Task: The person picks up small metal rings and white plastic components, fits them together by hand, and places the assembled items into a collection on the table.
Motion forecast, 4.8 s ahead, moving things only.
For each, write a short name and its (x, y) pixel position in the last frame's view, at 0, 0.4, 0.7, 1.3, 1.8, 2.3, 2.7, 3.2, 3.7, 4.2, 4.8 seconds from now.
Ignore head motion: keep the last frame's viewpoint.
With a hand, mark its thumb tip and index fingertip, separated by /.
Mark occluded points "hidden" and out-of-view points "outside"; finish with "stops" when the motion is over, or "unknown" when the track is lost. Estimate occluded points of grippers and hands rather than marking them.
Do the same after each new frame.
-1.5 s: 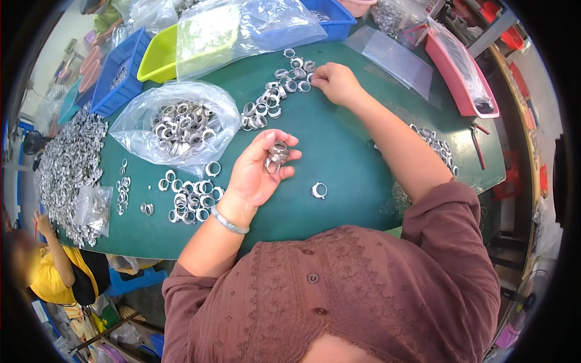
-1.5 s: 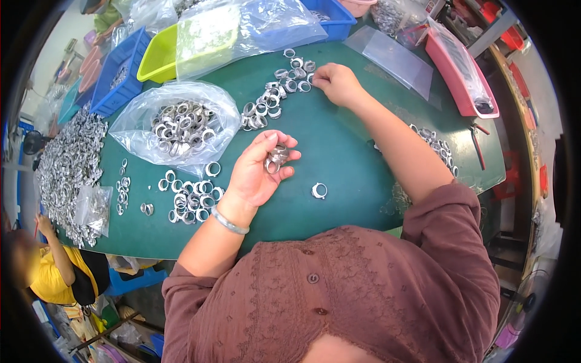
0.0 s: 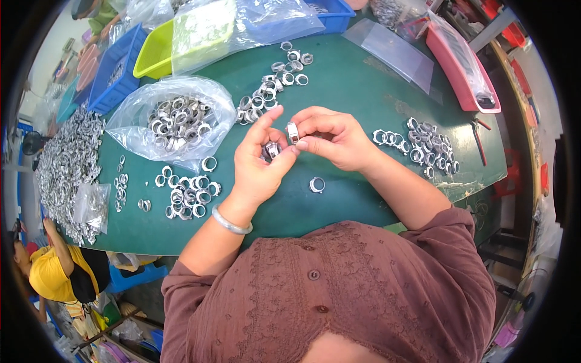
bunch of metal rings: (271, 152) (271, 150) (272, 149) (269, 148) (272, 153) (272, 152) (271, 150) (271, 146) (269, 145) (235, 138) hidden
silver metal ring: (301, 79) (301, 79) (301, 79) (301, 79) (295, 88) (291, 131) (293, 132) (294, 133) (292, 134) (259, 117) hidden
left hand: (292, 146)/(287, 115) (288, 141)/(295, 137) (296, 152)/(297, 126) (288, 149)/(288, 122) (267, 126)/(284, 128) (289, 135)/(294, 132) (293, 144)/(293, 135) (294, 145)/(293, 129) (289, 151)/(287, 123) (252, 133)/(245, 107) (213, 112)/(206, 101)
right hand: (302, 145)/(298, 138) (304, 143)/(298, 136) (316, 128)/(311, 123) (315, 93)/(314, 80) (300, 96)/(300, 86) (303, 138)/(292, 120) (302, 138)/(289, 120) (304, 141)/(294, 110) (307, 143)/(297, 111) (310, 131)/(302, 103) (308, 73)/(301, 67)

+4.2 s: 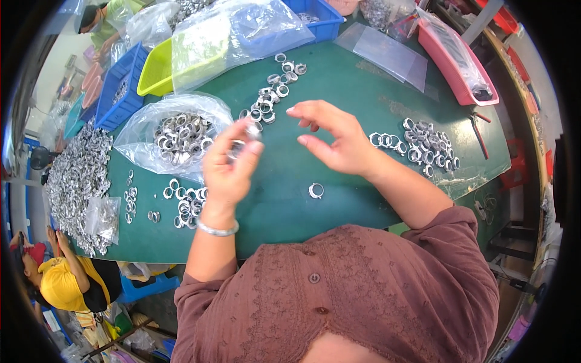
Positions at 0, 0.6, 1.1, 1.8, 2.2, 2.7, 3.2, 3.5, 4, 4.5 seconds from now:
silver metal ring: (291, 76) (295, 77) (291, 78) (289, 126) (288, 135) (291, 139) (287, 142) (284, 143) (284, 146) (276, 149)
left hand: (251, 144)/(242, 121) (213, 126)/(206, 116) (267, 142)/(265, 132) (292, 145)/(286, 125) (294, 147)/(287, 126) (292, 150)/(286, 127) (285, 146)/(293, 135) (284, 156)/(283, 128) (284, 161)/(280, 130) (278, 150)/(283, 135)
right hand: (305, 139)/(294, 113) (304, 82)/(297, 77) (297, 81)/(293, 76) (299, 137)/(291, 133) (299, 145)/(291, 137) (301, 147)/(293, 139) (300, 150)/(295, 143) (315, 135)/(307, 131) (310, 124)/(303, 115) (291, 97)/(289, 91)

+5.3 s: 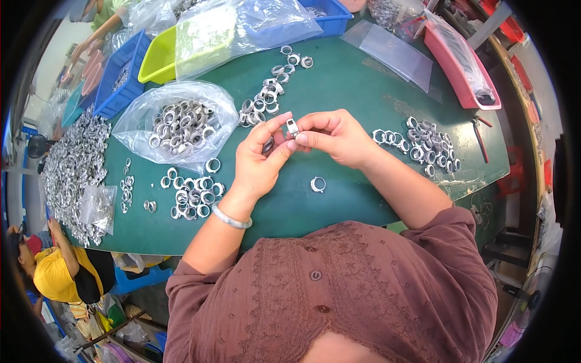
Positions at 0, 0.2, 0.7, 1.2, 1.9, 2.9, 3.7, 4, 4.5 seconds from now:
silver metal ring: hidden hidden hidden hidden hidden (291, 106) (306, 123) (298, 132) (263, 159)
small bunch of metal rings: hidden hidden hidden hidden hidden (273, 144) (273, 141) (257, 146) (256, 182)
left hand: (294, 142)/(290, 117) (279, 136)/(285, 131) (294, 145)/(296, 134) (296, 148)/(295, 126) (282, 151)/(286, 117) (266, 135)/(281, 123) (272, 137)/(280, 112) (253, 139)/(264, 123) (251, 158)/(265, 160)
right hand: (300, 137)/(291, 135) (302, 141)/(297, 136) (302, 146)/(297, 137) (304, 143)/(298, 135) (308, 104)/(305, 92) (299, 115)/(291, 105) (314, 131)/(300, 108) (306, 141)/(290, 118) (275, 171)/(259, 145)

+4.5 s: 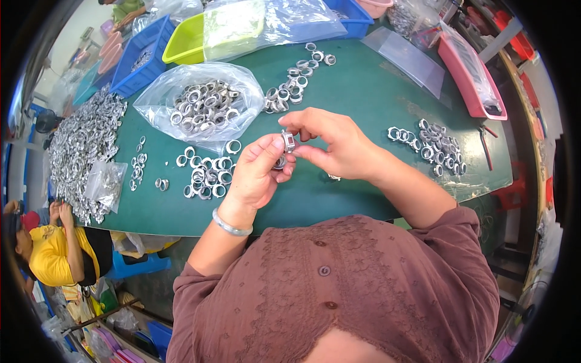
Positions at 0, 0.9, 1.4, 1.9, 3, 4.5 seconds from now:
silver metal ring: (289, 140) (250, 170) (247, 173) (245, 174) hidden hidden
small bunch of metal rings: (279, 162) (252, 189) (246, 190) (244, 190) (229, 190) (267, 173)
left hand: (277, 139)/(289, 142) (245, 166)/(260, 169) (237, 168)/(252, 170) (235, 169)/(250, 169) (219, 186)/(229, 160) (272, 151)/(274, 140)
right hand: (300, 152)/(288, 125) (261, 179)/(248, 161) (256, 183)/(239, 166) (252, 186)/(237, 164) (275, 159)/(267, 141) (289, 129)/(287, 123)

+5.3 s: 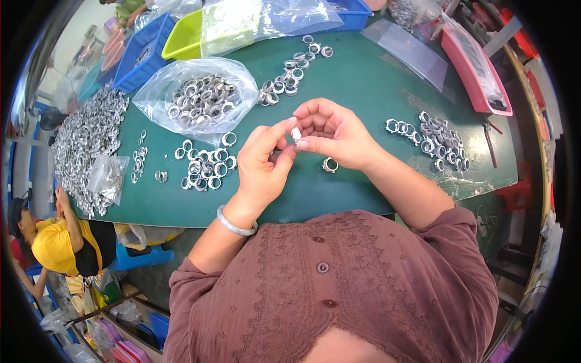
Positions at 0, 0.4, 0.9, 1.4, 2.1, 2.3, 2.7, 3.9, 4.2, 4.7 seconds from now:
small bunch of metal rings: hidden hidden (271, 151) (272, 164) (274, 158) (274, 159) (277, 162) (275, 162) (271, 171) (267, 156)
silver metal ring: (272, 98) (272, 98) (272, 98) (272, 98) (281, 126) (283, 128) (286, 128) (288, 139) (283, 143) (286, 145)
left hand: (294, 145)/(291, 119) (295, 145)/(297, 130) (291, 154)/(293, 128) (268, 144)/(281, 141) (265, 118)/(286, 138) (268, 118)/(288, 141) (273, 120)/(294, 151) (271, 128)/(291, 147) (274, 141)/(289, 138) (283, 156)/(289, 127)
right hand: (303, 142)/(296, 117) (308, 143)/(299, 111) (308, 122)/(300, 99) (281, 106)/(277, 97) (291, 135)/(286, 132) (293, 136)/(286, 133) (298, 134)/(287, 130) (298, 149)/(295, 137) (300, 151)/(294, 139) (308, 135)/(304, 128)

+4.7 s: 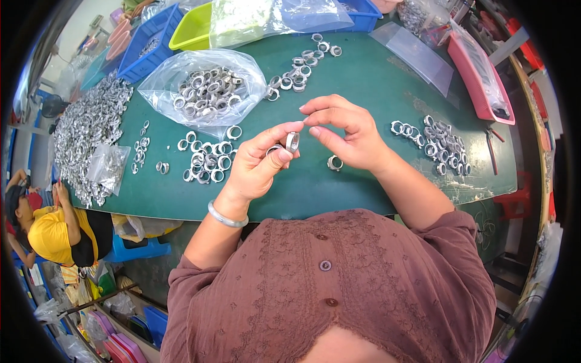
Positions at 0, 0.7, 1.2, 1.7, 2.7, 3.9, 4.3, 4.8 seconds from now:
silver metal ring: (292, 141) (289, 136) (249, 151) hidden hidden hidden hidden hidden
silver metal ring: hidden hidden hidden (280, 85) (297, 119) (295, 123) (297, 125) (300, 126)
left hand: (289, 151)/(297, 123) (288, 147)/(291, 123) (233, 166)/(226, 143) (263, 146)/(259, 132) (298, 133)/(294, 113) (300, 135)/(302, 125) (300, 138)/(299, 117) (295, 139)/(292, 119)
right hand: (315, 131)/(311, 124) (314, 134)/(309, 120) (290, 96)/(283, 86) (289, 96)/(282, 94) (307, 121)/(298, 125) (305, 127)/(300, 131) (307, 129)/(299, 129) (308, 138)/(300, 129)

